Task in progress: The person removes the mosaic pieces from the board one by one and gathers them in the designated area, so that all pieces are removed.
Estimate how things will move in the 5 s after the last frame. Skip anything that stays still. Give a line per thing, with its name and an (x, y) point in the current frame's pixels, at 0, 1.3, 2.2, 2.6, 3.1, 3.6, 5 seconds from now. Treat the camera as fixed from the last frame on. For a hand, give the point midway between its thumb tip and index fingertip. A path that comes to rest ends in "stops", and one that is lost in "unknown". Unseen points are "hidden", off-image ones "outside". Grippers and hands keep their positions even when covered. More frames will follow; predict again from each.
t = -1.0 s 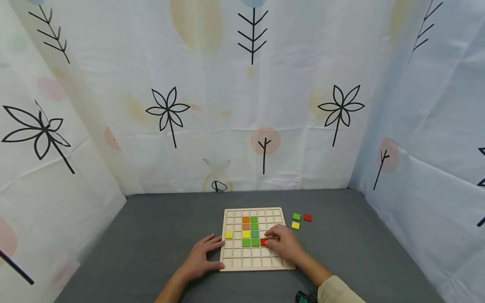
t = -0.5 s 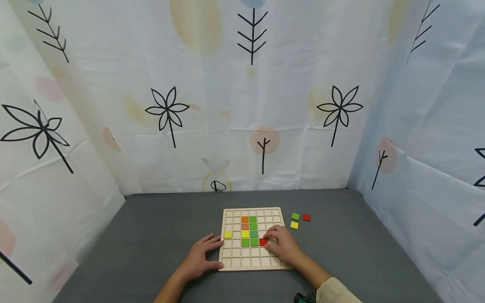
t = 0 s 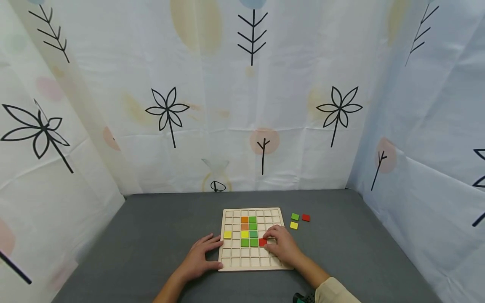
red square tile: (262, 242) (265, 240) (279, 235) (287, 228) (297, 227) (303, 226) (303, 227)
right hand: (264, 244) (267, 242) (281, 237) (289, 231) (299, 229) (305, 228) (304, 223)

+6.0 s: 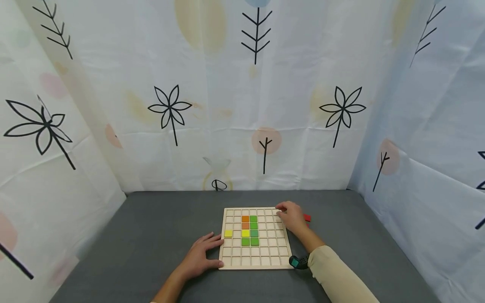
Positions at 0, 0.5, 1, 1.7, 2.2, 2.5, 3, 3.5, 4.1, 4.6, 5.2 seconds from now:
light green square tile: (253, 219) (253, 219) (253, 219) (253, 219) (253, 219) (253, 219) (252, 218) (254, 218) (265, 215) (278, 212) (292, 208)
right hand: (275, 212) (261, 214) (254, 218) (253, 220) (253, 220) (252, 219) (253, 218) (253, 218) (264, 216) (277, 213) (293, 208)

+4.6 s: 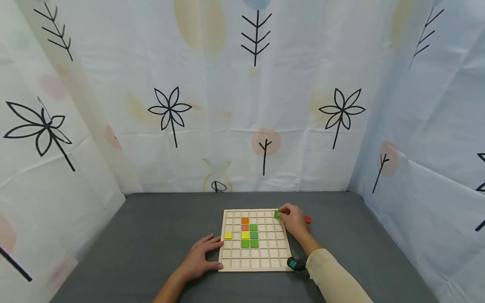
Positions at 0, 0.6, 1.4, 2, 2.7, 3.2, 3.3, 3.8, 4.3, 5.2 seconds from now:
light green square tile: (277, 214) (292, 210) (296, 210) stops
right hand: (277, 215) (292, 210) (298, 212) (296, 209) (279, 216) (263, 222) (261, 223) (253, 228) stops

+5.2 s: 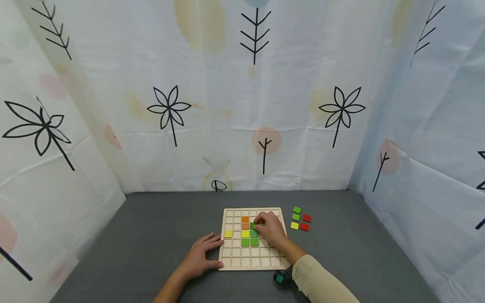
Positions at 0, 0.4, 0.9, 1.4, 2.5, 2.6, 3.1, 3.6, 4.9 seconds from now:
light green square tile: (253, 226) (256, 223) (267, 221) (278, 218) (306, 210) stops
right hand: (252, 227) (256, 225) (266, 223) (278, 220) (308, 211) (309, 211) (310, 211) (307, 208) (265, 222)

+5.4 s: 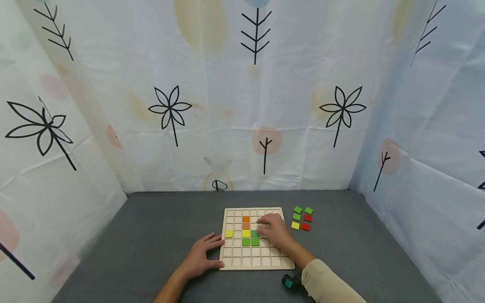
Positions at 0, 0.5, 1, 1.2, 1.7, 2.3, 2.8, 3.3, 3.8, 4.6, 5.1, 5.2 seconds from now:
dark green square tile: (255, 233) (255, 233) (255, 233) (255, 233) (254, 234) (254, 233) (255, 233) (260, 231) (270, 221) (292, 210) (305, 211) (308, 211)
right hand: (256, 228) (253, 233) (253, 234) (253, 234) (253, 234) (252, 234) (252, 234) (258, 233) (268, 223) (291, 212) (305, 213) (307, 213)

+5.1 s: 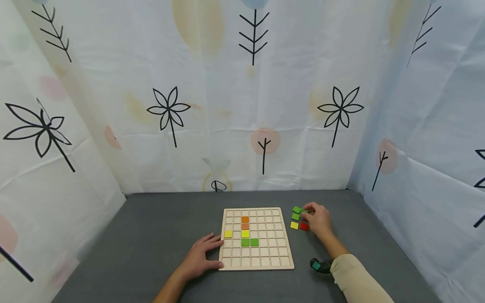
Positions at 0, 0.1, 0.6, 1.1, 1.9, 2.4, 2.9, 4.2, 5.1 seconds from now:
dark green square tile: (304, 210) (307, 211) (317, 213) (317, 215) hidden hidden (316, 215) stops
right hand: (304, 213) (306, 213) (316, 215) (317, 216) (311, 213) (291, 215) (272, 221) (254, 244) (254, 244)

